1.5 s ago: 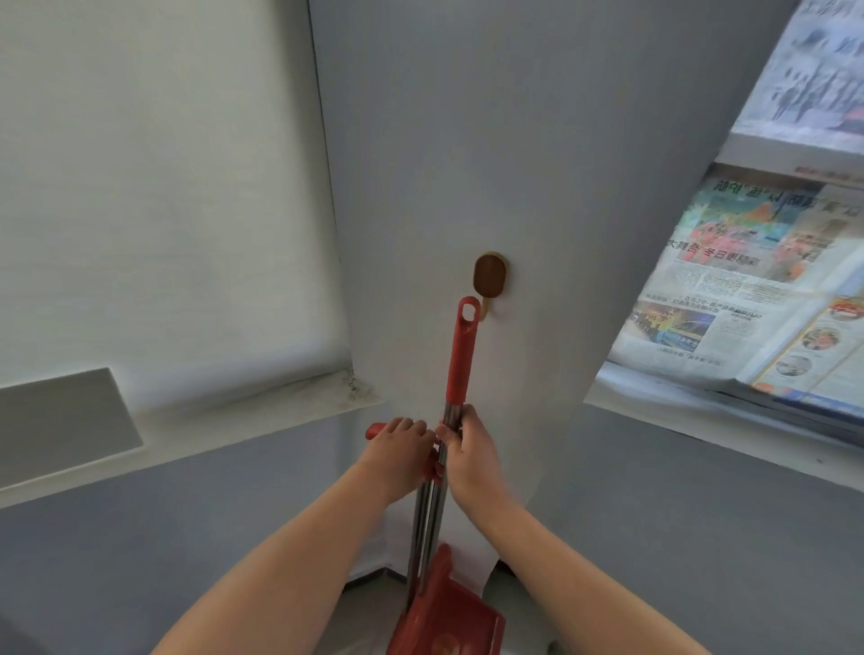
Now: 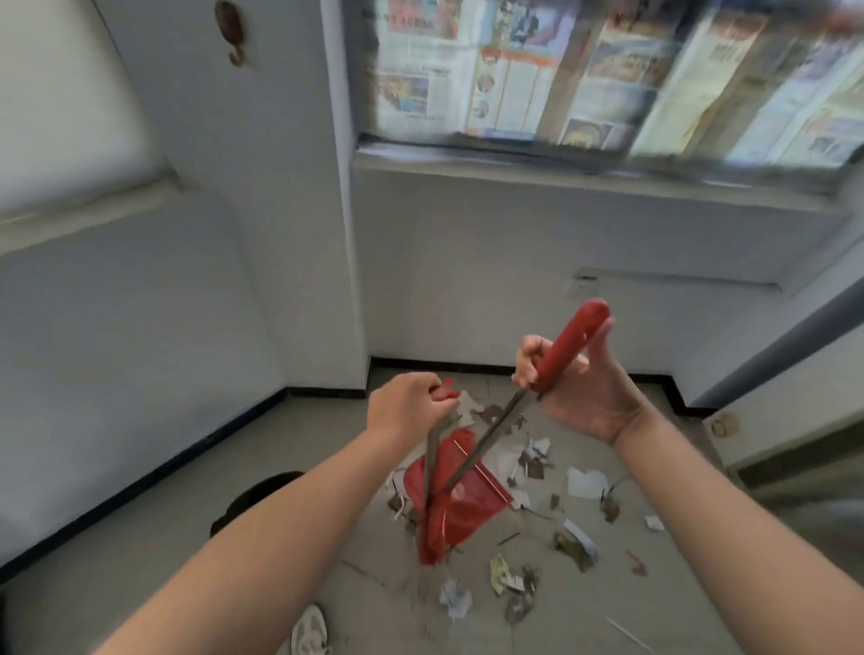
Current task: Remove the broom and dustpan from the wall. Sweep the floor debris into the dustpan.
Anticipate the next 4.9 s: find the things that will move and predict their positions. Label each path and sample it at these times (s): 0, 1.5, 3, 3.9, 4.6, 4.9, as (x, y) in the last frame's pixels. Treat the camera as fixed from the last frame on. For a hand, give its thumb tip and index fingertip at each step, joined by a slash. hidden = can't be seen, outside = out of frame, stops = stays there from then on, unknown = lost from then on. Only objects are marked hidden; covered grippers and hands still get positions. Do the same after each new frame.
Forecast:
red broom with metal handle: (493, 432) (542, 473) (557, 552) (429, 472) (485, 596) (492, 574)
red long-handled dustpan: (452, 493) (501, 562) (437, 548) (375, 598) outside outside
crumpled orange bag: hidden (512, 459) (473, 568) (478, 596) stops
pile of paper and cardboard scraps: (529, 520) (529, 520) (538, 563) (487, 565) (478, 625) (499, 579)
left hand: (461, 398)/(428, 408) (472, 489)/(467, 498) (428, 535)/(416, 536) outside outside outside
right hand: (565, 311)/(528, 352) (587, 522)/(592, 533) (606, 596)/(601, 590) (455, 490)/(453, 498) (544, 593)/(540, 598) (557, 594)/(534, 582)

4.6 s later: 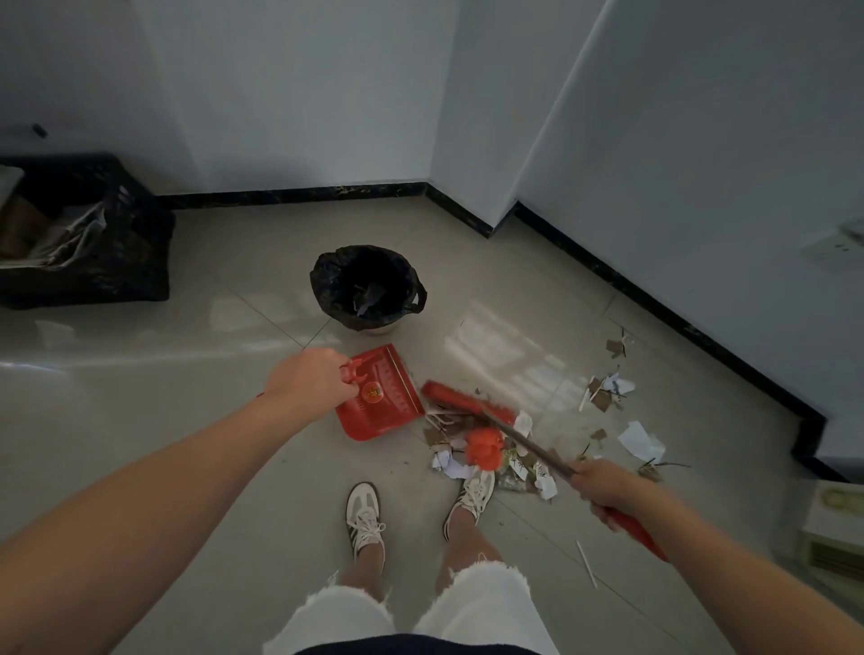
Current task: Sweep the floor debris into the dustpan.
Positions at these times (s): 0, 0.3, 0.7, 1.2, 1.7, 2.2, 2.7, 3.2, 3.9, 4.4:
red broom with metal handle: (524, 442) (546, 429) (634, 462) (825, 441) (768, 395) (681, 497) (716, 541) outside outside (704, 510)
red long-handled dustpan: (374, 394) (368, 408) (450, 386) (703, 375) (736, 365) (653, 342) (664, 350) (783, 444) (769, 409) (686, 363)
pile of paper and cardboard scraps: (502, 456) (509, 451) (509, 451) (509, 451) (509, 451) (522, 446) (512, 449) (512, 449) (512, 449) (526, 449)
left hand: (350, 384)/(338, 390) (361, 382)/(344, 384) (461, 359)/(446, 354) (677, 362)/(668, 351) (703, 345)/(689, 344) (654, 316)/(636, 314) (673, 334)/(658, 331) (754, 418)/(740, 412) (741, 384)/(734, 373) (669, 341)/(651, 336)
right hand: (584, 477)/(573, 478) (603, 485)/(581, 462) (704, 556)/(679, 516) (832, 502)/(816, 480) (769, 441)/(755, 441) (715, 563)/(685, 541) (725, 616)/(719, 619) outside (840, 562)/(839, 550) (710, 574)/(685, 566)

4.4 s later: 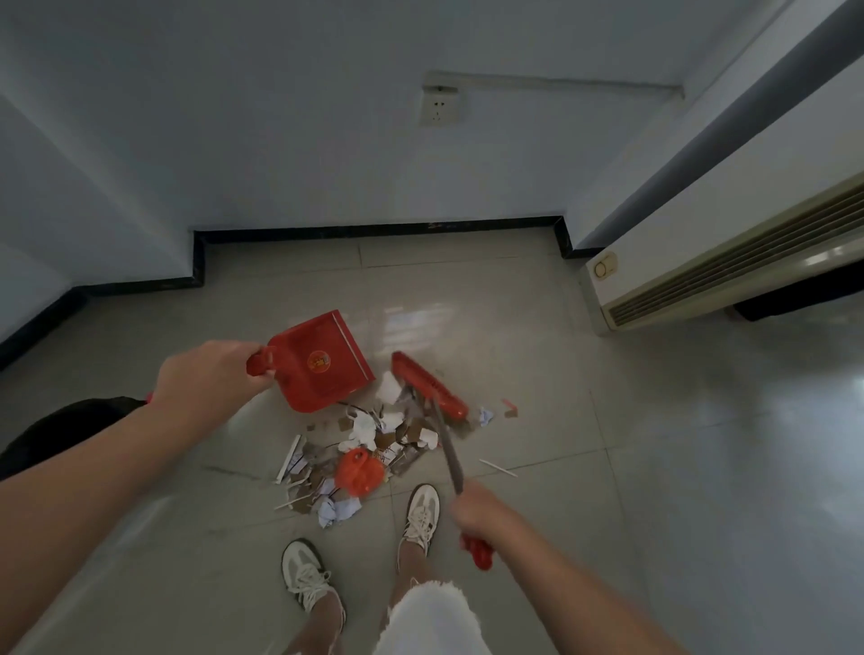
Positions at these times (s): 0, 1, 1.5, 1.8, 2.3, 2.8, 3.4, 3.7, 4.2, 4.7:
red broom with metal handle: (447, 448) (498, 450) (626, 447) (600, 450) (440, 471) (387, 479) (369, 519) (358, 570) (194, 636) (177, 615)
red long-handled dustpan: (316, 362) (320, 375) (459, 344) (484, 353) (373, 379) (126, 426) (126, 592) outside outside outside
pile of paper and cardboard scraps: (378, 443) (380, 450) (380, 450) (380, 450) (372, 457) (225, 546) (293, 549) (268, 605) outside outside
left hand: (276, 362)/(264, 366) (293, 352)/(277, 355) (421, 336)/(415, 327) (436, 333)/(423, 326) (317, 357)/(302, 358) (31, 452)/(48, 427) outside outside outside outside
right hand: (474, 507)/(462, 511) (531, 510)/(526, 499) (640, 488)/(641, 489) (585, 500)/(586, 506) (435, 528)/(426, 531) (416, 549)/(414, 550) (399, 571)/(389, 578) (413, 606)/(409, 628) outside (260, 602)/(252, 584)

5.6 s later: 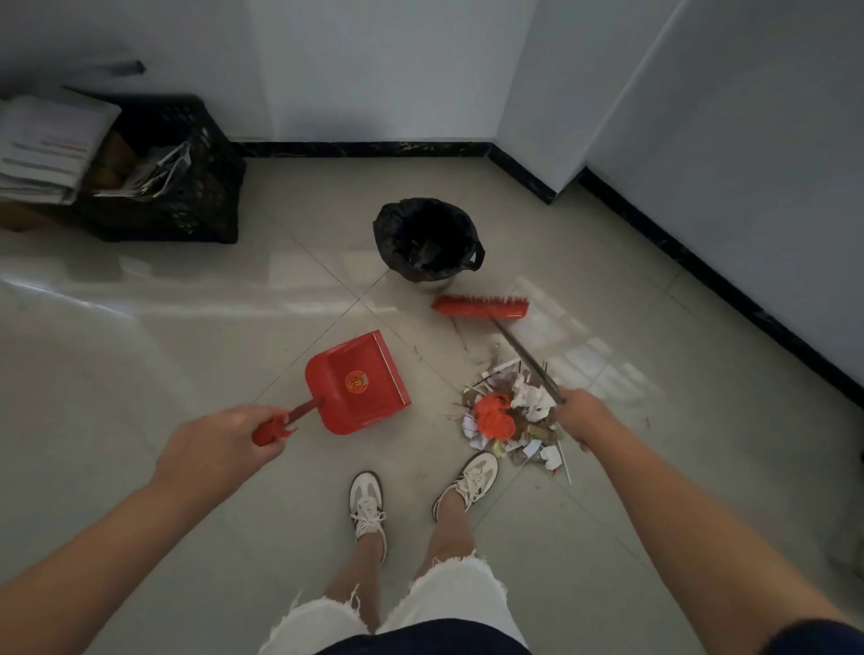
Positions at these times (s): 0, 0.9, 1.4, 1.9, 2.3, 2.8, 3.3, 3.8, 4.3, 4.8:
red broom with metal handle: (529, 362) (681, 487) (606, 501) (532, 484) (487, 481) (564, 506) (506, 439) (479, 458) (549, 484) (562, 502)
red long-handled dustpan: (352, 385) (399, 400) (445, 404) (450, 400) (445, 404) (424, 407) (405, 391) (400, 384) (382, 399) (363, 413)
crumpled orange bag: (494, 417) (494, 417) (494, 417) (467, 417) hidden hidden hidden hidden hidden hidden
pile of paper and cardboard scraps: (517, 415) (517, 415) (517, 415) (495, 409) (470, 406) (453, 409) (430, 389) (411, 387) (402, 398) (388, 403)
left hand: (282, 437)/(285, 416) (370, 408)/(369, 402) (405, 399)/(400, 395) (440, 385)/(435, 380) (440, 388)/(433, 383) (389, 391)/(393, 386) (368, 380)/(371, 372) (370, 375)/(371, 367) (356, 394)/(359, 393) (268, 403)/(272, 400)
right hand: (567, 409)/(557, 398) (729, 581)/(718, 548) (614, 542)/(624, 540) (532, 543)/(529, 533) (497, 549)/(488, 536) (580, 581)/(568, 565) (511, 499)/(505, 484) (510, 530)/(495, 497) (581, 574)/(568, 543) (589, 582)/(586, 572)

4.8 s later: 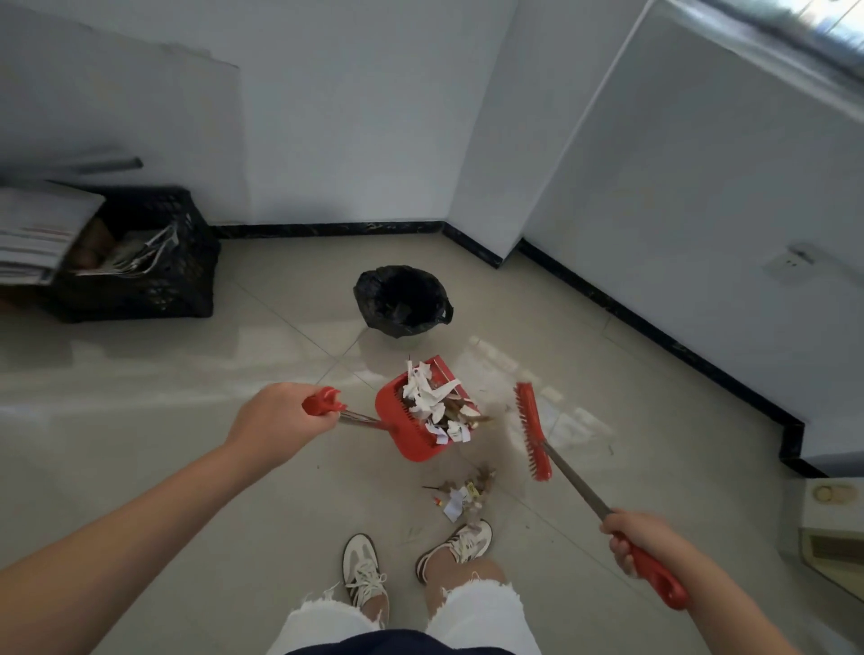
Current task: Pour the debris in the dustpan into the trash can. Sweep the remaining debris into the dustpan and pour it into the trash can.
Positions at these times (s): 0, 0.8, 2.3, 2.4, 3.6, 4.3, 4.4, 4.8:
red broom with metal handle: (574, 479) (513, 443) (495, 453) (494, 457) (502, 463) (583, 460) (590, 461) (641, 531)
red long-handled dustpan: (417, 412) (415, 316) (404, 290) (403, 290) (398, 241) (509, 391) (491, 416) (482, 405)
crumpled orange bag: hidden hidden (384, 285) (382, 288) (406, 305) stops
pile of paper and cardboard scraps: (436, 401) (411, 293) (378, 310) (376, 311) (462, 497) stops
left hand: (338, 410)/(340, 409) (290, 365)/(280, 379) (329, 444)/(344, 462) (328, 443)/(342, 464) (322, 481)/(329, 498) (261, 385)/(226, 416) (332, 378)/(303, 398) (432, 375)/(407, 373)
right hand: (609, 540)/(605, 532) (550, 489)/(546, 485) (542, 501)/(532, 480) (542, 506)/(534, 483) (551, 513)/(544, 489) (608, 502)/(614, 502) (613, 505)/(619, 505) (657, 585)/(658, 578)

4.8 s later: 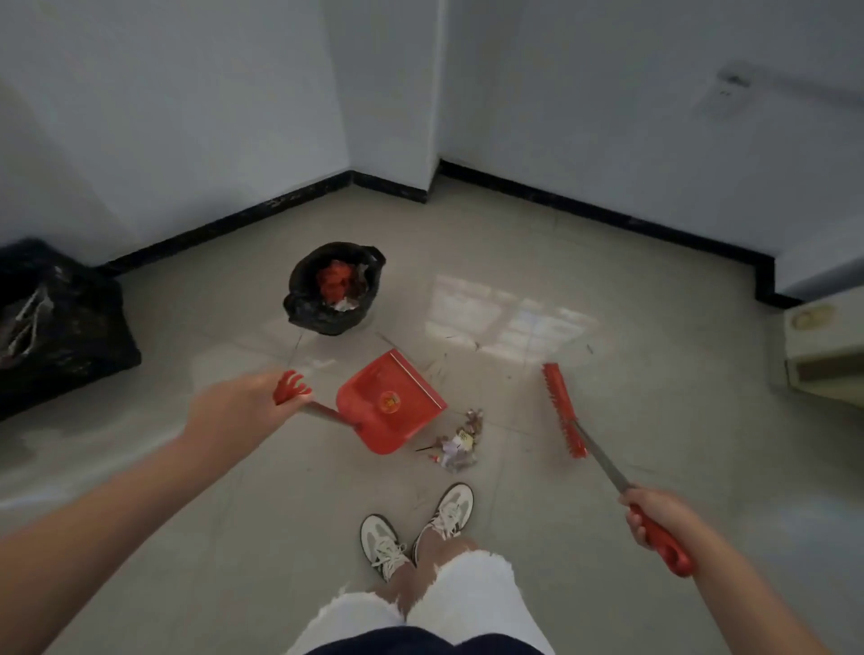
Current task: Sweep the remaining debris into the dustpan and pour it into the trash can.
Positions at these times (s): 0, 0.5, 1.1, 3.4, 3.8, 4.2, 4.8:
red broom with metal handle: (603, 461) (605, 487) (402, 468) (508, 319) (502, 258) (434, 353) (380, 503)
red long-handled dustpan: (386, 404) (406, 336) (315, 331) (358, 310) (338, 326) (319, 341) (175, 463)
pile of paper and cardboard scraps: (456, 444) (456, 444) (448, 445) (365, 382) (348, 390) (331, 399) (277, 458)
left hand: (313, 395)/(287, 402) (316, 340)/(306, 328) (266, 323)/(266, 313) (273, 324)/(270, 315) unknown
right hand: (629, 510)/(627, 505) (587, 535)/(582, 532) (371, 542)/(371, 517) (507, 369)/(502, 360) (495, 292)/(494, 291) (465, 401)/(463, 383) (428, 574)/(412, 572)

